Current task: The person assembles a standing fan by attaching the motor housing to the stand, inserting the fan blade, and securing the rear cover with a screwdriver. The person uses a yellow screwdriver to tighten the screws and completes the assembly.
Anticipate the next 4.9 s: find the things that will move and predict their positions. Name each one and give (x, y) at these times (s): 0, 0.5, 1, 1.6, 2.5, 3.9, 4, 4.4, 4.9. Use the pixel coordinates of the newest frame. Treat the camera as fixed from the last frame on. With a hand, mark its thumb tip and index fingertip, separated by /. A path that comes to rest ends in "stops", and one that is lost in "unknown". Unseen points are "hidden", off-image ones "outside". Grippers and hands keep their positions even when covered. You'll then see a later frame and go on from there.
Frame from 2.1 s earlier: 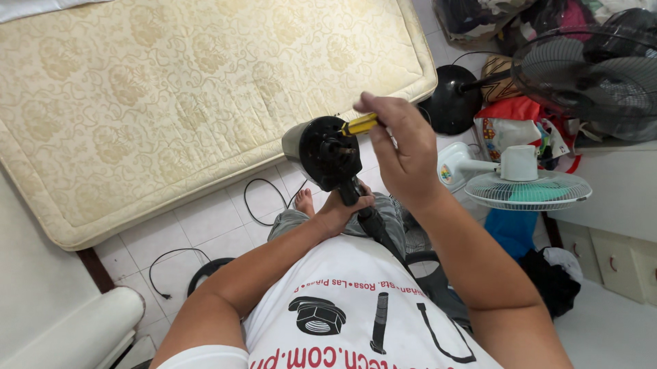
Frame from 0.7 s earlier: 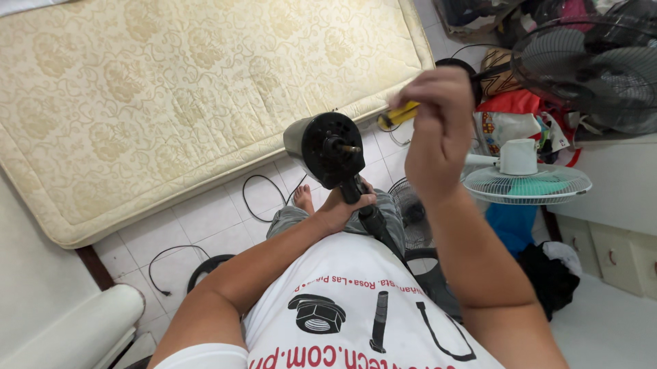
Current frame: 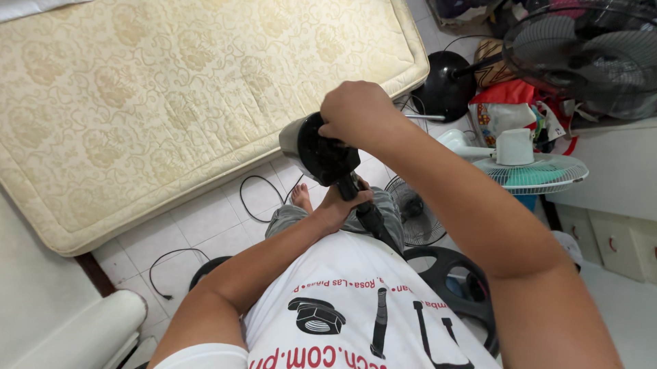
black standing fan body (motor, pole and round base): (370, 217) (365, 217) (338, 204) (298, 170) (332, 210) (350, 199) (351, 201) (348, 209) (343, 225)
round black vented motor cover: (326, 150) (323, 152) (288, 141) (276, 137) (277, 129) (278, 138) (277, 140) (276, 141) (289, 153)
left hand: (372, 197)/(368, 191) (367, 196)/(363, 191) (337, 191)/(333, 184) (322, 167)/(316, 165) (310, 175)/(310, 174) (311, 168)/(316, 166) (315, 173)/(321, 169) (299, 170)/(310, 165) (314, 184)/(319, 179)
right hand: (327, 133)/(341, 126) (324, 126)/(332, 118) (332, 100)/(336, 103) (303, 117)/(305, 119) (346, 239)/(348, 234) (372, 222)/(376, 213) (373, 224)/(377, 214) (367, 236)/(371, 221) (360, 237)/(363, 222)

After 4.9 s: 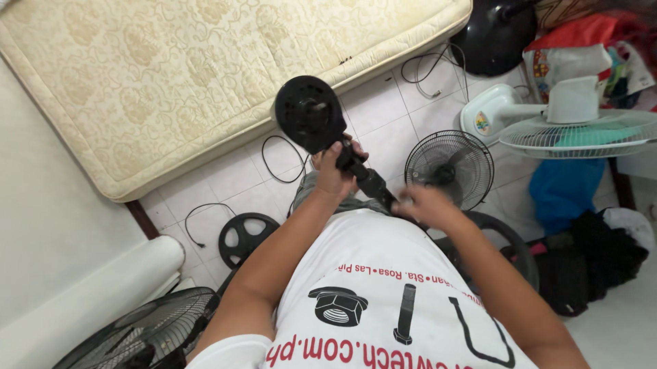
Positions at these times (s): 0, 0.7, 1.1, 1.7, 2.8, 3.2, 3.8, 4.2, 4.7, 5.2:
black standing fan body (motor, pole and round base): (373, 186) (368, 187) (368, 181) (357, 177) (308, 142) (330, 132) (363, 173) (377, 188) (402, 195) (389, 176)
yellow screwdriver: hidden hidden hidden (393, 136) (362, 126) (369, 132) hidden hidden hidden hidden
round black vented motor cover: (308, 110) (307, 112) (322, 101) (384, 79) (356, 98) (364, 95) stops
left hand: (339, 143)/(346, 137) (349, 138)/(348, 119) (342, 144)/(346, 129) (322, 150)/(332, 147) (329, 152)/(342, 144) (331, 136)/(344, 129) (324, 146)/(336, 149) (323, 153)/(338, 149) (350, 193)/(334, 137) (363, 142)/(338, 113)
right hand: (392, 198)/(397, 182) (303, 154)/(326, 79) (320, 149)/(348, 68) (419, 78)/(379, 86) (366, 97)/(356, 109) (364, 106)/(368, 116) (392, 203)/(397, 197) (414, 226)/(426, 218) (465, 244)/(468, 224) (431, 239)/(424, 220)

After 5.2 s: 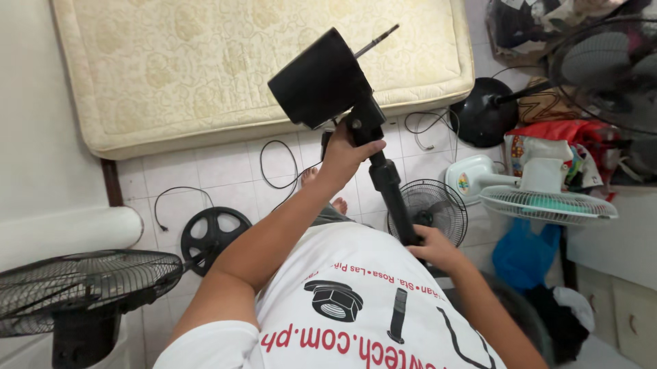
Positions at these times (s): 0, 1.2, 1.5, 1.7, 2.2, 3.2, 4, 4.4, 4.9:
black standing fan body (motor, pole and round base): (388, 184) (381, 172) (370, 174) (365, 175) (358, 175) (369, 174) (365, 167) (351, 163) (374, 179)
left hand: (384, 144)/(368, 121) (377, 129)/(352, 123) (369, 136)/(344, 127) (362, 140)/(337, 129) (355, 142)/(331, 133) (344, 148)/(333, 145) (367, 166)/(371, 169) (368, 172)/(371, 176) (367, 150)/(367, 155)
right hand: (406, 250)/(401, 236) (397, 224)/(399, 218) (385, 225)/(382, 225) (381, 222)/(377, 224) (375, 225)/(373, 225) (397, 207)/(408, 202) (392, 195)/(405, 189) (412, 197)/(416, 190) (474, 296)/(463, 276)

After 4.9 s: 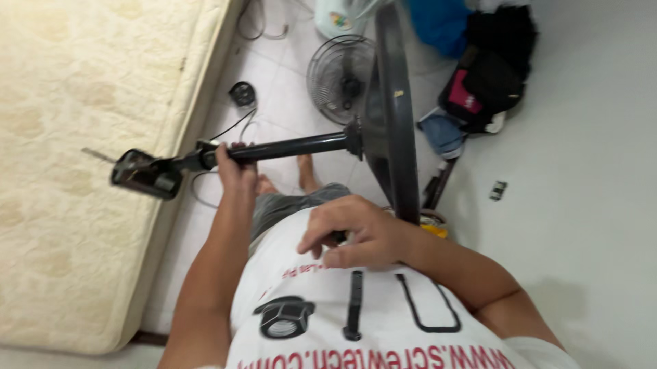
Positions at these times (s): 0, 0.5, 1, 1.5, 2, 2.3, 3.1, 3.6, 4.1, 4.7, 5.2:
black standing fan body (motor, pole and round base): (262, 152) (257, 150) (306, 120) (293, 122) (282, 128) (270, 129) (243, 146) (244, 150) (246, 154) (243, 164) (231, 165)
yellow screwdriver: hidden hidden (491, 222) (437, 149) (429, 156) (421, 142) (413, 176) (407, 179) (408, 177) hidden hidden
left hand: (225, 143)/(231, 146) (211, 139)/(220, 144) (237, 134)/(251, 136) (207, 146)/(219, 141) (213, 136)/(226, 131) (215, 140)/(228, 135) (217, 142)/(229, 141) (208, 148)/(211, 149) (211, 157)/(217, 154) (218, 157)/(222, 160) (217, 154)/(209, 155)
right hand: (326, 261)/(307, 248) (360, 291)/(341, 280) (548, 154)/(533, 186) (421, 147)/(424, 123) (412, 151)/(419, 119) (402, 139)/(411, 107) (396, 139)/(401, 112) (391, 142)/(394, 117) (394, 136)/(401, 109) (366, 138)/(363, 134) (351, 138)/(350, 132)

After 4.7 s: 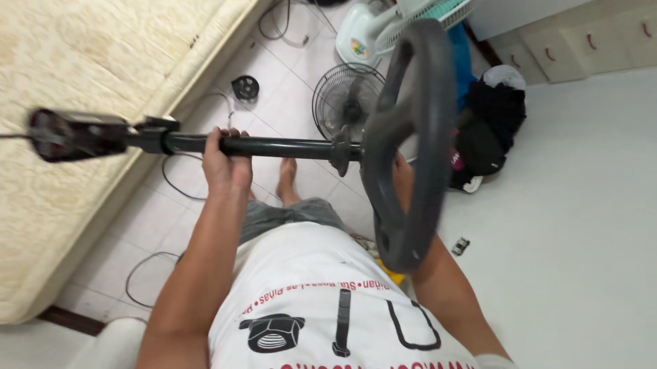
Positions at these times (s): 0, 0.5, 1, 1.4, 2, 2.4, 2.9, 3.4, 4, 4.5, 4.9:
black standing fan body (motor, pole and round base): (241, 147) (229, 145) (224, 150) (245, 147) (304, 135) (306, 139) (236, 148) (189, 170) (205, 170) (195, 192) (187, 186)
yellow screwdriver: hidden hidden hidden hidden (469, 156) (454, 156) hidden hidden hidden hidden hidden
left hand: (215, 131)/(219, 135) (218, 130)/(208, 128) (214, 136)/(201, 131) (207, 130)/(217, 135) (230, 126)/(239, 123) (239, 125)/(247, 125) (262, 139)/(245, 135) (250, 159)/(232, 151) (250, 207)/(234, 191) (111, 215)/(78, 182) (108, 205)/(83, 186)
right hand: (378, 155)/(375, 149) (362, 151)/(362, 144) (358, 155)/(359, 147) (375, 151)/(377, 141) (456, 143)/(463, 131) (444, 143)/(448, 131) (430, 136)/(440, 120) (306, 222)/(295, 178) (285, 200)/(294, 188) (272, 189)/(272, 176) (251, 177)/(253, 165)

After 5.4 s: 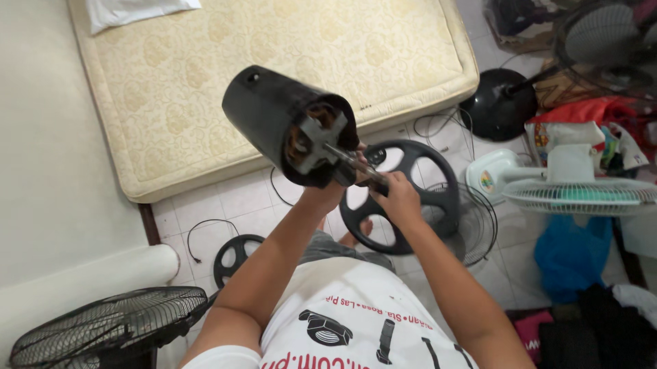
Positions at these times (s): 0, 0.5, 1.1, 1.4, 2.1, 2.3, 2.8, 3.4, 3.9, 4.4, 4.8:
black standing fan body (motor, pole and round base): (359, 172) (356, 173) (343, 167) (340, 151) (379, 177) (371, 180) (380, 173) (390, 169) (366, 182) (381, 165) (387, 190)
yellow screwdriver: hidden hidden hidden hidden hidden (423, 200) (404, 188) (392, 181) (401, 167) (410, 152) (443, 160)
round black vented motor cover: (376, 156) (376, 156) (376, 156) (376, 156) (376, 156) (376, 156) (376, 156) (376, 156) (382, 145) (403, 127) (412, 144)
left hand: (365, 172)/(361, 148) (340, 178)/(335, 146) (351, 169)/(355, 151) (366, 147)/(367, 140) (373, 168)/(372, 147) (364, 170)/(359, 151) (365, 151)/(361, 147) (377, 158)/(375, 159) (371, 178)/(368, 183) (368, 157)/(368, 162) (380, 163)/(384, 160)
right hand: (372, 193)/(379, 177) (380, 187)/(378, 171) (337, 182)/(351, 149) (360, 145)/(367, 132) (376, 193)/(382, 174) (374, 195)/(380, 185) (390, 191)/(393, 183) (386, 167)/(389, 167) (389, 149)/(398, 148) (412, 135)/(414, 135) (428, 145)/(423, 130)

